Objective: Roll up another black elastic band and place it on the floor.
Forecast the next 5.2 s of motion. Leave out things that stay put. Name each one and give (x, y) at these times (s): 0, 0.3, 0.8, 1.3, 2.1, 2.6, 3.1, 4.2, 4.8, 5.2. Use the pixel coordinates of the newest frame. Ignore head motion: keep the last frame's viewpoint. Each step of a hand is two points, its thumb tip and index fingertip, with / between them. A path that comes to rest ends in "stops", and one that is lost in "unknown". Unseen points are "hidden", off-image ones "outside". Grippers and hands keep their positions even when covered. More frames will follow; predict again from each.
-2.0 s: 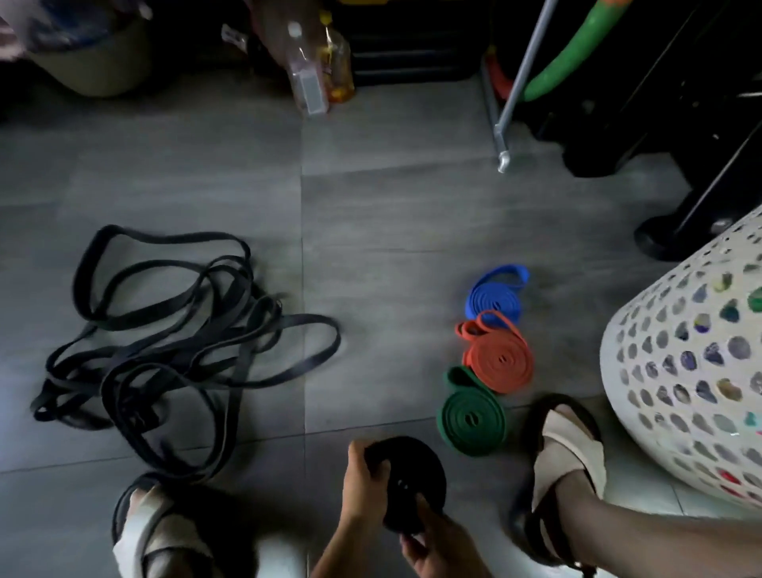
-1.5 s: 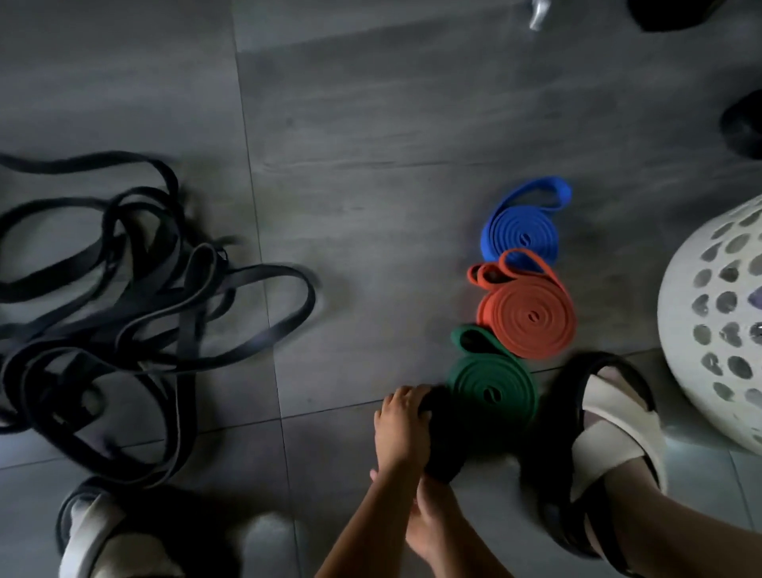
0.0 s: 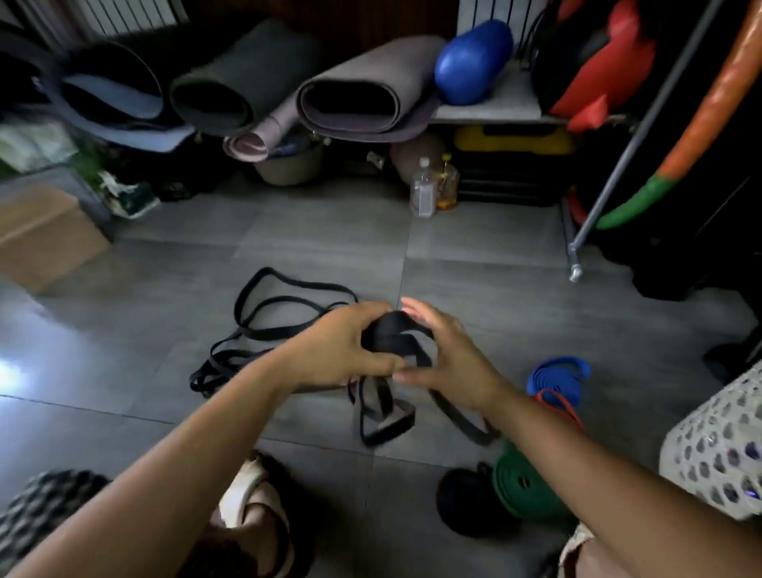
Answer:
black elastic band: (396, 358) (355, 287) (407, 387) (380, 346) (400, 363) (401, 371) (418, 345) (427, 330) (436, 325) (445, 311)
left hand: (407, 363)/(400, 337) (332, 269)/(326, 245) (429, 381)/(428, 333) (370, 325)/(370, 293) (436, 311)/(428, 321) (431, 323)/(436, 319) (427, 293)/(447, 305) (428, 297)/(458, 318) (441, 316)/(437, 313) (427, 313)/(435, 291)
right hand: (389, 373)/(395, 300) (448, 336)/(447, 329) (411, 356)/(405, 305) (460, 314)/(460, 308) (441, 322)/(441, 292) (434, 334)/(434, 317) (437, 304)/(425, 279) (419, 304)/(416, 279) (422, 330)/(420, 309) (432, 310)/(431, 287)

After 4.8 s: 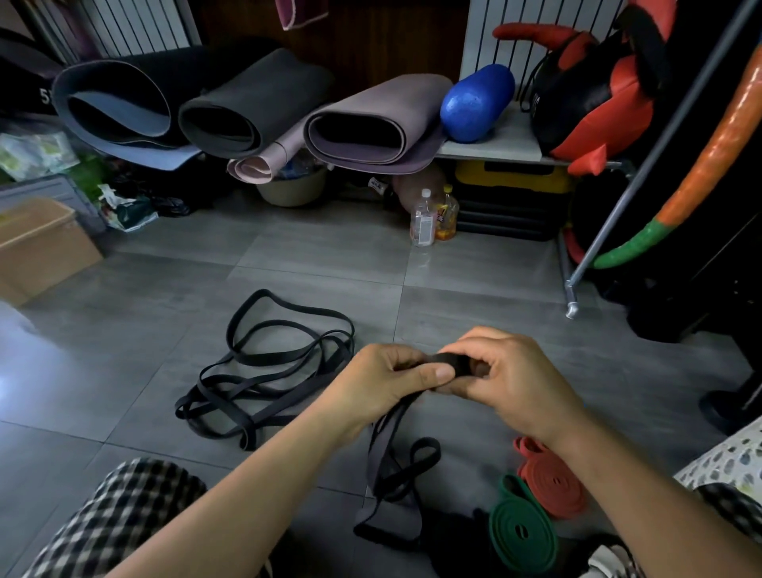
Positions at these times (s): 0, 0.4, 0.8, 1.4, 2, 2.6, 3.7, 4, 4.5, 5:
black elastic band: (438, 368) (449, 354) (442, 333) (458, 325) (439, 341) (451, 318) (449, 335) (447, 317) (445, 353) (470, 335)
left hand: (450, 372)/(446, 369) (436, 367)/(444, 346) (446, 348)/(447, 327) (441, 354)/(448, 325) (430, 356)/(442, 340) (446, 340)/(444, 315) (435, 339)/(431, 315) (441, 332)/(440, 306) (435, 361)/(443, 348) (446, 357)/(453, 325)
right hand: (430, 386)/(428, 363) (443, 368)/(442, 344) (446, 332)/(434, 323) (455, 337)/(452, 316) (436, 346)/(443, 304) (452, 317)/(445, 305) (451, 336)/(453, 320) (455, 320)/(447, 312) (441, 359)/(438, 300) (467, 340)/(463, 320)

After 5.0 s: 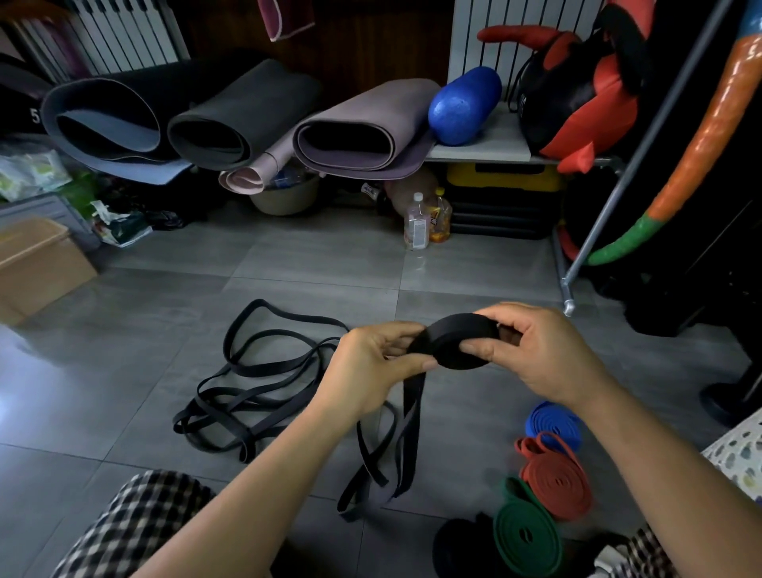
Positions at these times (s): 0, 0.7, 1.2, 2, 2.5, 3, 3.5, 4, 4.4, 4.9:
black elastic band: (460, 341) (460, 331) (467, 370) (583, 497) outside outside outside outside outside (700, 566)
left hand: (437, 363)/(441, 331) (444, 346)/(443, 319) (450, 369)/(465, 354) (547, 515)/(551, 451) outside outside outside/(550, 543) outside outside/(641, 570) outside/(672, 545)
right hand: (456, 345)/(452, 326) (472, 327)/(460, 326) (461, 376)/(454, 333) (604, 467)/(605, 457) outside/(561, 551) outside (650, 562)/(643, 542) outside/(623, 493) outside (732, 557)/(702, 555)

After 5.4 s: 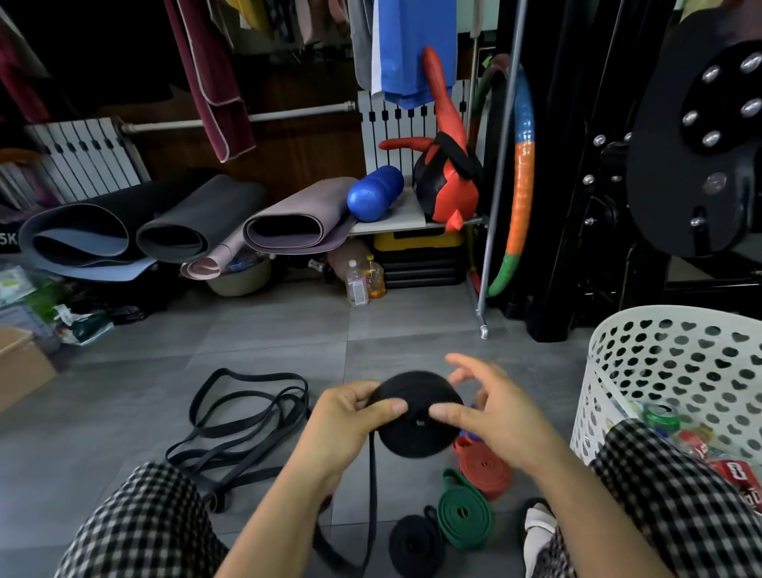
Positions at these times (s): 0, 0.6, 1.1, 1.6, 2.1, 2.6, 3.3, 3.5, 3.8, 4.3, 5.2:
black elastic band: (417, 414) (446, 395) (428, 394) (433, 429) (432, 420) (428, 459) (437, 432) (434, 432) (432, 429) (413, 464) (403, 506)
left hand: (403, 402)/(408, 392) (416, 409)/(427, 396) (411, 408)/(420, 400) (413, 420)/(419, 397) (401, 419)/(402, 401) (411, 432)/(418, 414) (406, 430)/(422, 433) (403, 436)/(421, 436) (401, 434)/(419, 428) (387, 446)/(397, 445) (369, 490)/(366, 489)
right hand: (423, 409)/(436, 355) (449, 380)/(444, 374) (438, 386)/(434, 401) (425, 408)/(423, 394) (441, 384)/(435, 388) (416, 431)/(415, 405) (435, 391)/(442, 388) (434, 390)/(439, 391) (439, 389)/(439, 390) (423, 395)/(424, 396) (417, 454)/(421, 468)

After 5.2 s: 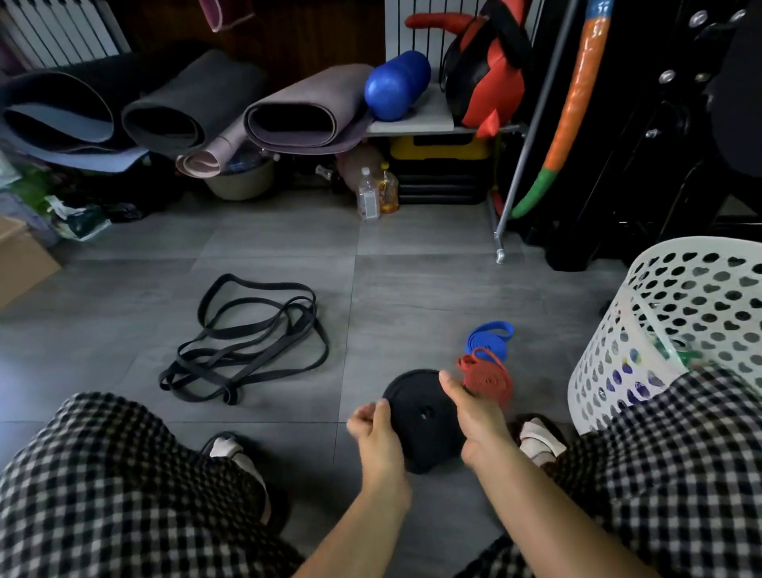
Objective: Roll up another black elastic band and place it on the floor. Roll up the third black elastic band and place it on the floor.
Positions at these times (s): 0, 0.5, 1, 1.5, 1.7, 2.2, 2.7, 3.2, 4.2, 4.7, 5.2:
black elastic band: (425, 418) (416, 455) (423, 438) (422, 432) (421, 434) (417, 423) stops
black elastic band: (245, 338) (245, 338) (245, 338) (245, 338) (245, 338) (245, 338) (258, 337) (251, 326) (304, 342) (347, 337) (410, 302)
left hand: (386, 400)/(383, 398) (406, 452)/(401, 431) (411, 432)/(412, 410) (413, 427)/(414, 400) (413, 427)/(405, 401) (313, 379)/(305, 356) (327, 365)/(321, 370) (294, 288)/(288, 300) (367, 293)/(356, 298) (386, 285)/(380, 313) (440, 260)/(456, 270)
right hand: (438, 370)/(439, 383) (446, 449)/(438, 470) (424, 460)/(429, 471) (419, 454)/(425, 468) (416, 459)/(430, 468) (387, 409)/(393, 404) (375, 402)/(376, 392) (295, 306)/(292, 295) (353, 312)/(343, 275) (395, 301)/(380, 289) (431, 273)/(393, 247)

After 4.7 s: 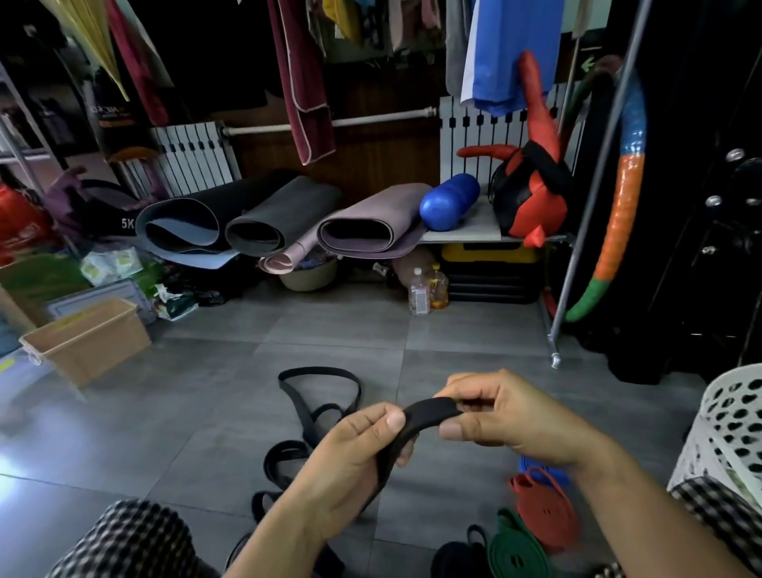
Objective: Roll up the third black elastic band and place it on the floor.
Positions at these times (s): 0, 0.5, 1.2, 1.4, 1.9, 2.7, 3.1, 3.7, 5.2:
black elastic band: (387, 447) (450, 418) (499, 427) (507, 417) (493, 423) (479, 366) (456, 358) (458, 358) (481, 326)
left hand: (421, 415)/(416, 437) (468, 403)/(487, 404) (530, 408)/(527, 427) (560, 406)/(569, 433) (540, 413)/(525, 437) (486, 376)/(479, 354) (462, 359)/(463, 341) (469, 366)/(473, 339) (470, 347)/(474, 318)
right hand: (430, 432)/(416, 417) (461, 412)/(430, 378) (532, 430)/(523, 404) (543, 421)/(533, 397) (502, 445)/(493, 400) (493, 371)/(480, 356) (473, 355)/(441, 348) (463, 376)/(460, 355) (489, 338)/(479, 326)

